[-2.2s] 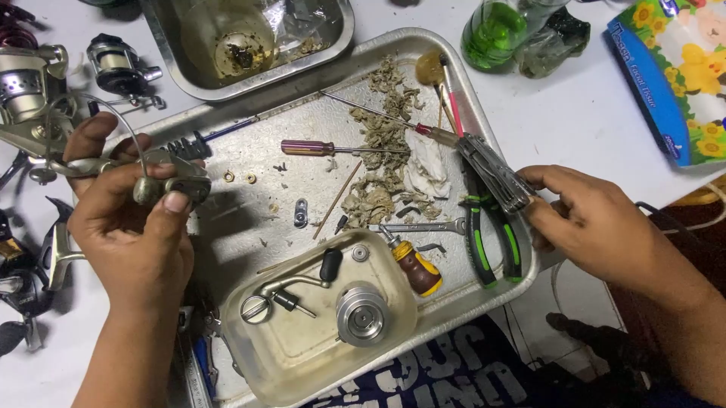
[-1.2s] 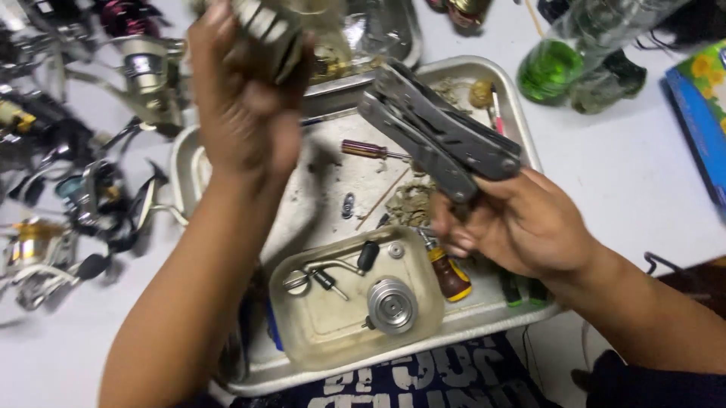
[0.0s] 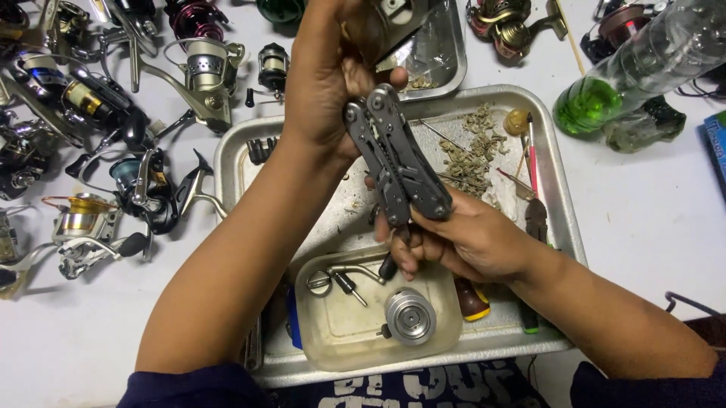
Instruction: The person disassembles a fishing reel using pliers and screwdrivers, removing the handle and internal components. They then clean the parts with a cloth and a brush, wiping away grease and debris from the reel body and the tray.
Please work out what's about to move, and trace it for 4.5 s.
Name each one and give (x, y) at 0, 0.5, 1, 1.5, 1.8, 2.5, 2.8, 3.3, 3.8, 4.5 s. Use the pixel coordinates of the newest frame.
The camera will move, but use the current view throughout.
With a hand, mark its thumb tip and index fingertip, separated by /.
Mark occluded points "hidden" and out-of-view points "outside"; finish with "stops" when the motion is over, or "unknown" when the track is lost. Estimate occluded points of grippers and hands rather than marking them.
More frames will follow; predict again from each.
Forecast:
gray folding multitool: (396, 155) (394, 183) (568, 151) (667, 111) (528, 168) hidden hidden hidden (473, 217) (473, 217)
silver reel rotor with bail wire: (391, 20) (375, 54) (304, 142) (264, 142) (221, 137) (169, 166) (171, 179) (140, 177) (190, 171) (233, 141)
black rubber bit holder strip: (262, 148) (262, 148) (262, 148) (262, 148) (262, 148) (262, 148) (262, 148) (275, 155) (292, 163) (306, 76)
left hand: outside/(353, 29) (359, 40)/(370, 9) (341, 150)/(335, 135) (283, 148)/(279, 129) (221, 144)/(216, 125) (152, 175)/(155, 151) (151, 192)/(153, 164) (114, 193)/(110, 164) (172, 178)/(177, 161) (275, 147)/(270, 135)
right hand: (414, 214)/(377, 206) (426, 202)/(375, 184) (554, 192)/(554, 106) (706, 131)/(681, 18) (502, 199)/(528, 137) (406, 181)/(408, 158) (261, 155)/(230, 149) (244, 142)/(247, 145) (276, 135)/(275, 133) (309, 55)/(296, 41)

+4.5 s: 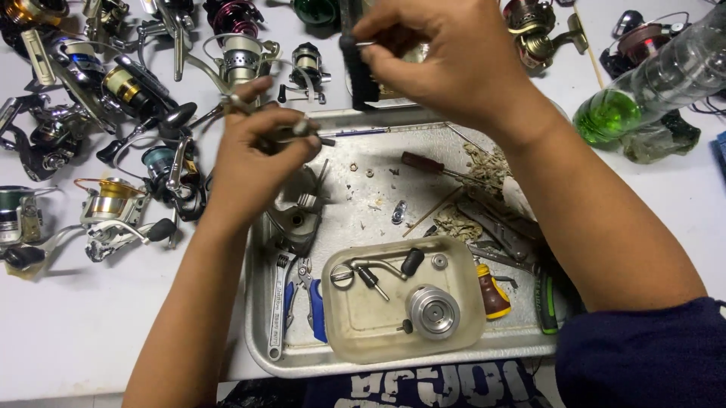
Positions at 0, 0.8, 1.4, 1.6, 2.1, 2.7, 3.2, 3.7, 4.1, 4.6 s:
silver reel rotor with bail wire: (278, 130) (492, 174) (504, 167) (501, 164) stops
black rubber bit holder strip: (358, 70) (633, 102) (618, 129) (586, 149) hidden hidden (431, 234) (447, 244) (455, 286) (456, 306)
metal bit adapter shaft: (364, 44) (659, 70) (634, 97) (593, 120) (524, 182) (445, 252) (452, 238) (465, 264) (466, 301) (468, 319)
left hand: (317, 139)/(312, 128) (507, 212)/(514, 199) (510, 201)/(523, 187) (474, 205)/(508, 169) (465, 259)/(477, 230) (435, 262)/(446, 250) (440, 248)/(454, 237) (481, 297)/(449, 262) (469, 332)/(448, 291) (472, 345)/(449, 312)
right hand: (365, 50)/(355, 36) (667, 72)/(670, 70) (635, 101)/(650, 90) (585, 131)/(602, 101) (483, 251)/(482, 214) (448, 260)/(463, 252) (452, 253)/(465, 240) (466, 285)/(458, 255) (471, 318)/(464, 291) (493, 339)/(479, 314)

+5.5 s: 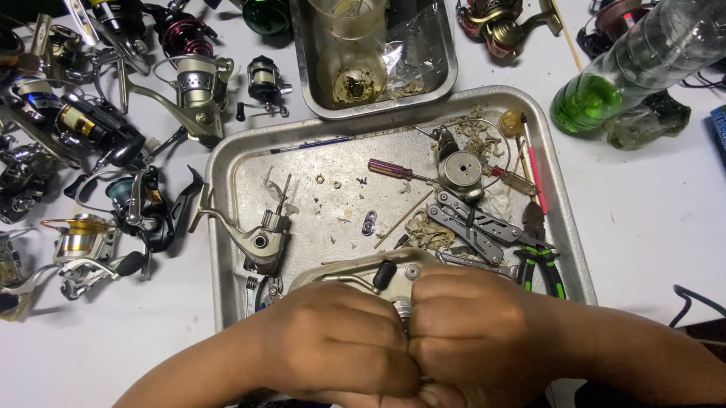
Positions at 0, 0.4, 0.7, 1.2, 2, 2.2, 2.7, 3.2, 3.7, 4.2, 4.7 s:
black rubber bit holder strip: hidden hidden (302, 269) (248, 150) (262, 144) (260, 146) (254, 151) stops
metal bit adapter shaft: hidden hidden (509, 273) (524, 215) (533, 200) (555, 178) (594, 169) (576, 225) (575, 248) (578, 248) (555, 248)
left hand: (408, 397)/(411, 382) (402, 389)/(408, 391) (295, 246)/(273, 250) (241, 133)/(237, 111) (238, 154)/(233, 134) (302, 166)/(298, 147) (489, 201)/(503, 179) (427, 232)/(467, 217) (419, 221)/(469, 207) (415, 216)/(469, 204) (410, 214)/(469, 205)
right hand: (434, 397)/(447, 364) (421, 388)/(450, 369) (508, 285)/(491, 290) (537, 217)/(528, 229) (542, 205)/(537, 210) (554, 187)/(563, 161) (618, 165)/(602, 154) (575, 237)/(579, 218) (578, 257)/(569, 231) (586, 260)/(576, 235) (573, 261)/(561, 244)

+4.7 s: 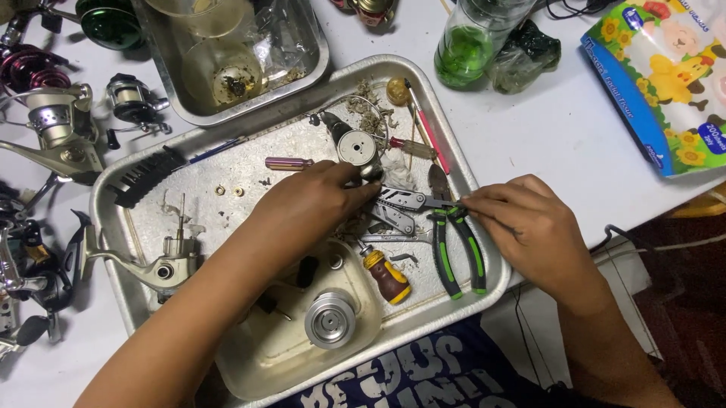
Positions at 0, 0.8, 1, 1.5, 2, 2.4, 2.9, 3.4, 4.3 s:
gray folding multitool: (390, 206) (388, 204) (386, 202) (376, 208) (339, 209) (307, 194) (310, 187) (309, 189) (336, 181)
metal bit adapter shaft: (459, 205) (455, 205) (449, 201) (446, 207) (362, 199) (291, 150) (288, 153) (292, 151) (277, 158)
small dark screwdriver bit: hidden hidden hidden hidden hidden (191, 132) (252, 144) (260, 153) hidden
left hand: (321, 205)/(376, 182) (358, 210)/(376, 184) (359, 207)/(376, 186) (333, 208)/(366, 184) (309, 208)/(326, 191) (167, 139)/(190, 112) (238, 153)/(257, 137) (247, 158)/(267, 145) (279, 177)/(278, 132)
right hand: (477, 214)/(463, 200) (463, 217)/(458, 201) (457, 211)/(450, 192) (438, 226)/(434, 199) (334, 207)/(318, 195) (286, 164)/(272, 169) (287, 181)/(295, 189) (287, 178)/(297, 187) (310, 203)/(305, 146)

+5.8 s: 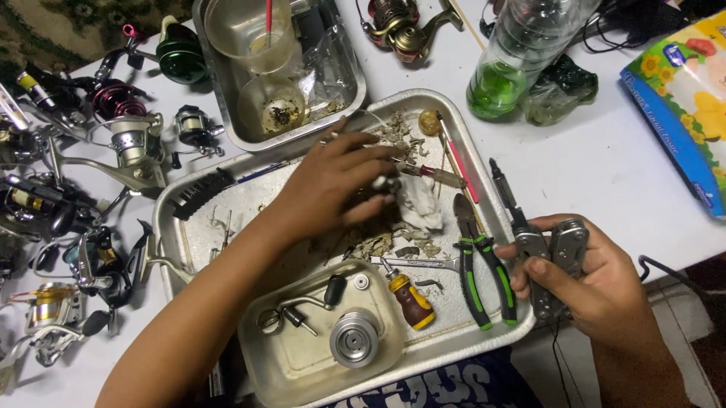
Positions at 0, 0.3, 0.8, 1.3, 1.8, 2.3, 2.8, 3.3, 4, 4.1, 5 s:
gray folding multitool: (550, 266) (491, 268) (414, 277) (368, 280) (368, 279) (373, 273) (368, 271) (368, 267) (365, 266) stops
silver reel rotor with bail wire: (365, 164) (275, 200) (243, 238) (234, 254) (239, 253) (243, 254) (239, 262) (235, 262) stops
metal bit adapter shaft: (506, 195) (423, 214) (340, 254) (298, 268) (300, 268) (307, 267) (303, 271) (303, 270) (300, 268) stops
small dark screwdriver bit: (495, 168) (405, 195) (317, 241) (276, 260) (278, 261) (287, 260) (283, 266) stops
crumpled white tissue: (417, 202) (326, 193) (307, 216) stops
left hand: (385, 200)/(393, 171) (298, 214)/(305, 184) (282, 252)/(268, 228) (268, 271)/(262, 239) (271, 270)/(268, 237) (284, 260)/(266, 240) (281, 263)/(260, 252) (279, 263)/(258, 256) (278, 261)/(259, 254) (276, 258)/(260, 250) (280, 257)/(263, 247)
right hand: (532, 265)/(528, 232) (478, 273)/(466, 241) (397, 294)/(386, 256) (349, 298)/(340, 266) (351, 296)/(340, 267) (356, 293)/(346, 270) (351, 292)/(354, 275) (345, 290)/(357, 274) (341, 286)/(353, 268) (342, 286)/(353, 269) (341, 281)/(351, 263)

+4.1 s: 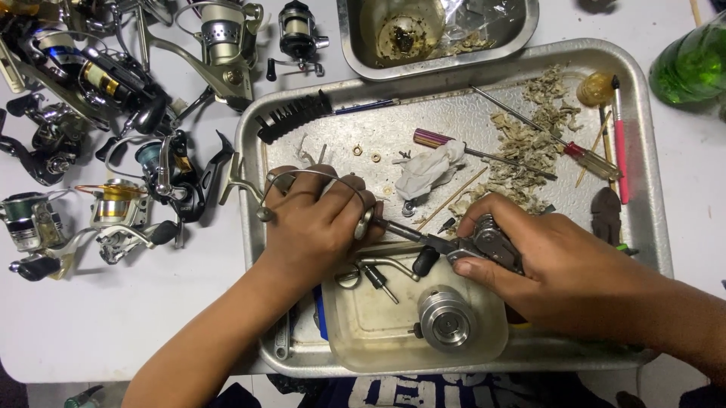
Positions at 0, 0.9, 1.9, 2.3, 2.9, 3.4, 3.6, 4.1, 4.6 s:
gray folding multitool: (485, 247) (485, 242) (482, 240) (481, 240) (477, 237) (468, 236) (463, 238) (454, 229) (458, 236)
silver reel rotor with bail wire: (322, 206) (323, 204) (321, 199) (321, 198) (321, 195) (318, 193) (318, 189) (316, 187) (313, 182)
metal bit adapter shaft: (403, 231) (404, 228) (402, 223) (400, 223) (399, 221) (396, 217) (394, 216) (393, 208) (391, 206)
small dark screwdriver bit: (380, 222) (381, 218) (379, 215) (377, 214) (376, 212) (373, 209) (372, 208) (370, 201) (369, 200)
left hand: (380, 214)/(362, 200) (386, 215)/(365, 198) (387, 216)/(360, 200) (387, 214)/(360, 198) (386, 212)/(358, 195) (380, 207)/(354, 197) (375, 199)/(354, 198) (373, 197)/(352, 194) (364, 197)/(349, 188)
right hand: (456, 267)/(462, 247) (458, 260)/(463, 240) (460, 267)/(464, 231) (460, 270)/(462, 227) (457, 272)/(459, 225) (460, 274)/(460, 231) (474, 295)/(450, 243) (480, 262)/(455, 224) (454, 242)/(429, 230)

